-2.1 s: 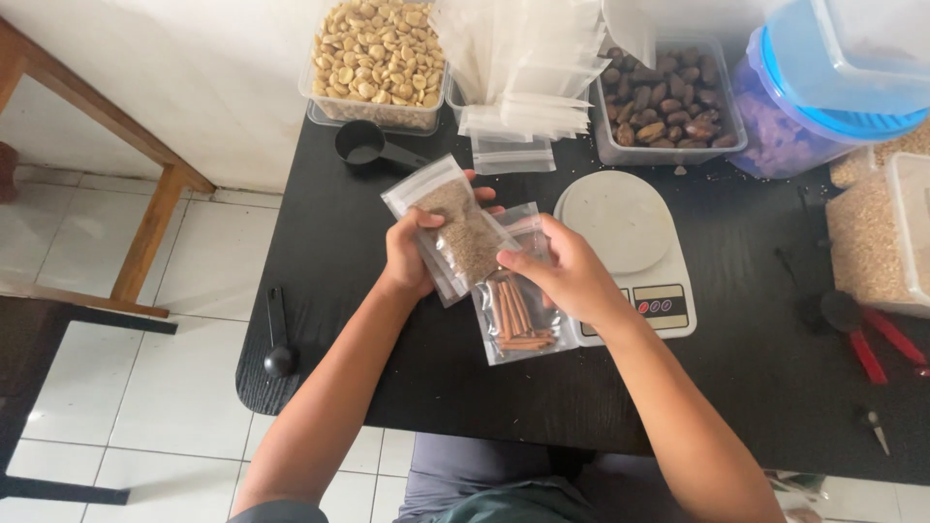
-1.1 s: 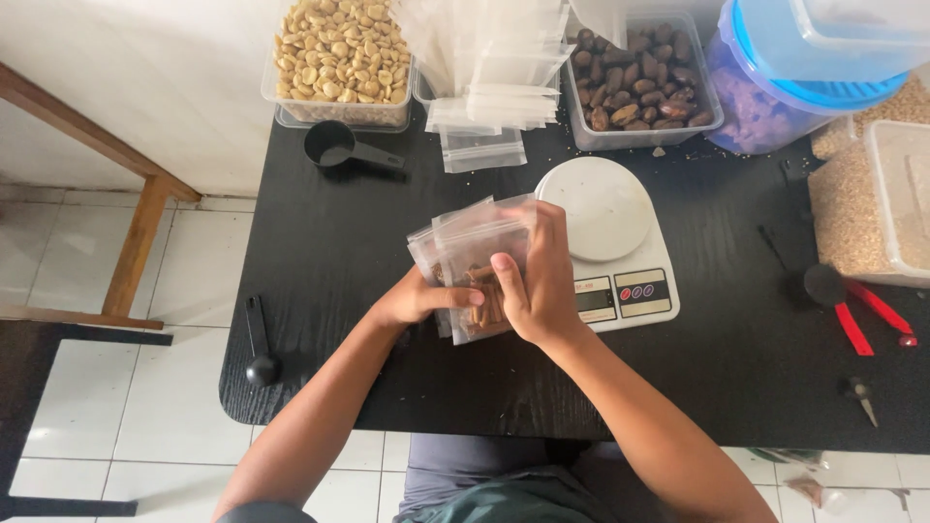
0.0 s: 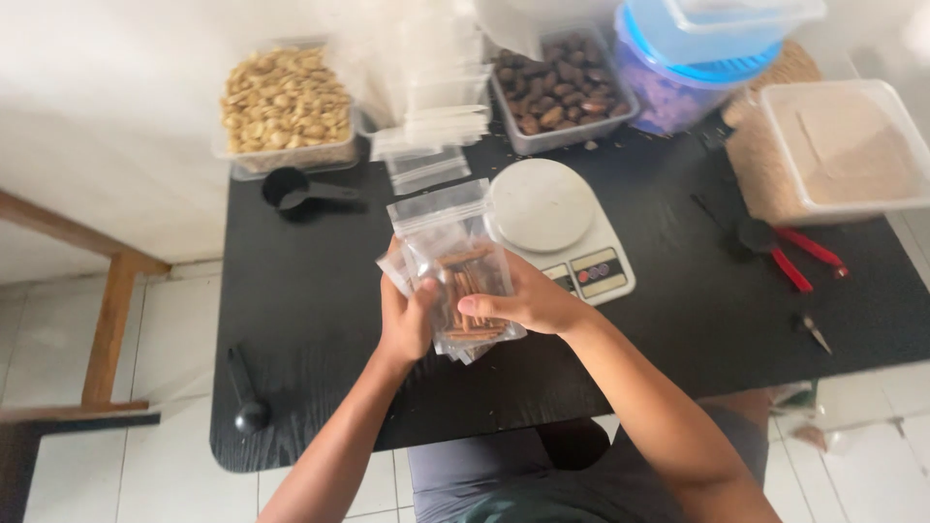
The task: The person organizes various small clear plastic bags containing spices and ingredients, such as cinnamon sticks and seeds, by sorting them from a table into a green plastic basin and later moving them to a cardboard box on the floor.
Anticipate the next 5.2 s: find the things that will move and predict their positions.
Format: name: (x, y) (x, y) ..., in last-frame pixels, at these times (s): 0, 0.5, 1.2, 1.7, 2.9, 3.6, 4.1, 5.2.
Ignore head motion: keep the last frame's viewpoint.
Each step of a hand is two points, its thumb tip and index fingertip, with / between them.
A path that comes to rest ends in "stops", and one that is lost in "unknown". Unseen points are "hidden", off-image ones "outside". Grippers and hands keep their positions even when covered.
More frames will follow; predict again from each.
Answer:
clear bag of cinnamon sticks: (459, 273) (815, 440) (741, 365) (762, 338) (744, 328) stops
stack of clear bags of seeds and spices: (411, 276) (750, 412) (760, 375) (778, 363) (759, 356) stops
small clear bag of dark brown spice: hidden hidden (799, 393) (799, 393) (799, 393) (799, 393) (799, 393) (824, 411)
left hand: (446, 275)/(427, 223) (838, 460)/(842, 402) (808, 369)/(761, 359) (766, 327)/(758, 331) (739, 359)/(724, 333) (819, 400)/(818, 393) (811, 428)/(828, 420) (820, 450)/(824, 408)
right hand: (462, 306)/(444, 256) (895, 460)/(857, 416) (831, 366)/(822, 376) (858, 344)/(861, 362) (810, 349)/(808, 356) (827, 420)/(821, 426) (852, 442)/(842, 446) (860, 436)/(851, 445)

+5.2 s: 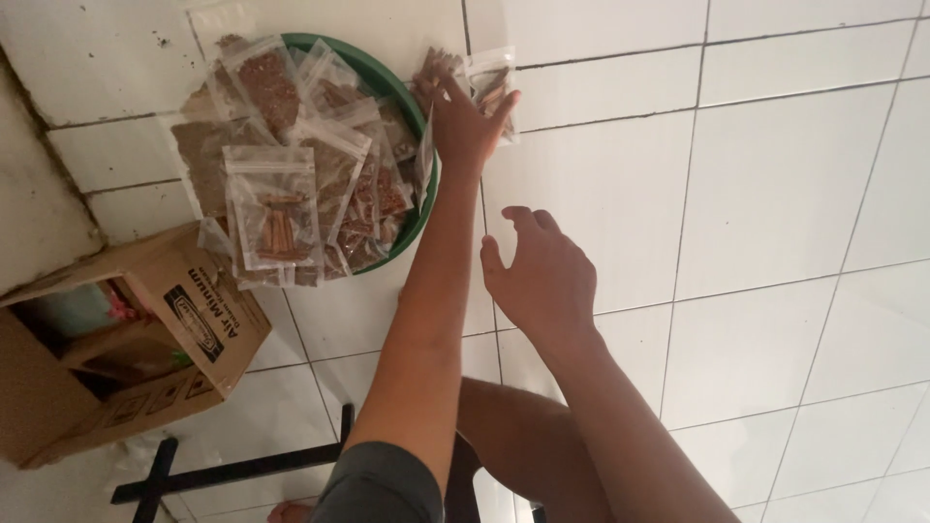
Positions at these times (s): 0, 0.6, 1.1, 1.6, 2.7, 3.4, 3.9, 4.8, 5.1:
clear bag of cinnamon sticks: (273, 212) (273, 212) (273, 212) (273, 212) (218, 212) hidden hidden hidden hidden
small clear bag of reddish-brown spice: (494, 93) (535, 171) (539, 171) (461, 280) (294, 126) hidden hidden hidden hidden
small clear bag of dark brown spice: (439, 76) (481, 188) (496, 189) (446, 294) (263, 147) hidden hidden hidden hidden
left hand: (511, 103)/(434, 65) (502, 208)/(460, 175) (540, 218)/(509, 171) (485, 308)/(438, 267) (301, 143)/(237, 126) (286, 154)/(224, 135) (356, 394)/(319, 384) outside outside
right hand: (489, 242)/(507, 218) (485, 242)/(505, 220) (476, 245)/(497, 212) (459, 251)/(486, 219) (348, 301)/(374, 274) (343, 302)/(372, 271) (336, 310)/(356, 272) outside outside

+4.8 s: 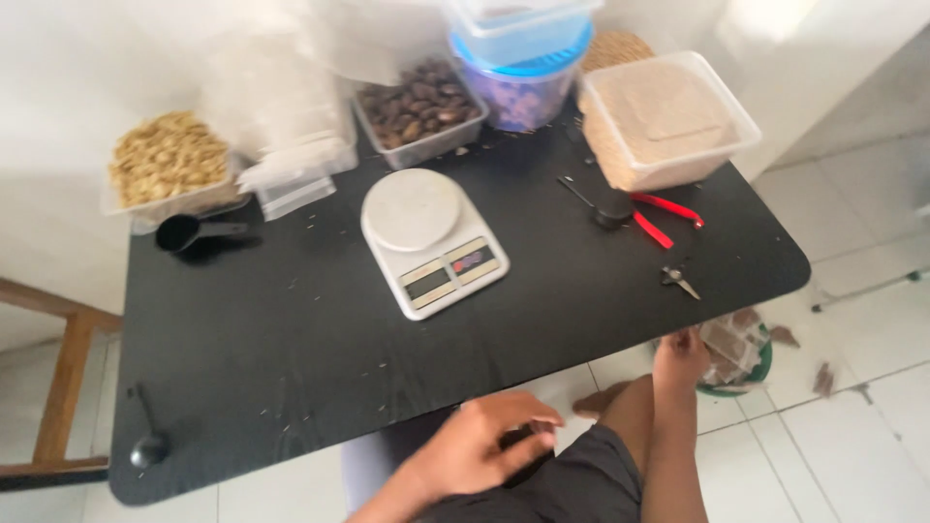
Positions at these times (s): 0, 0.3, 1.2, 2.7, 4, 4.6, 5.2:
left hand: (553, 432)/(560, 422) (344, 250)/(346, 247) (390, 260)/(358, 221) (414, 311)/(377, 208) (414, 316)/(381, 211) (375, 244)/(347, 200) (354, 231)/(353, 224)
right hand: (670, 318)/(670, 340) (638, 336)/(619, 368) (443, 198)/(456, 179) (445, 254)/(435, 177) (442, 256)/(432, 175) (455, 209)/(455, 154) (454, 210)/(452, 165)

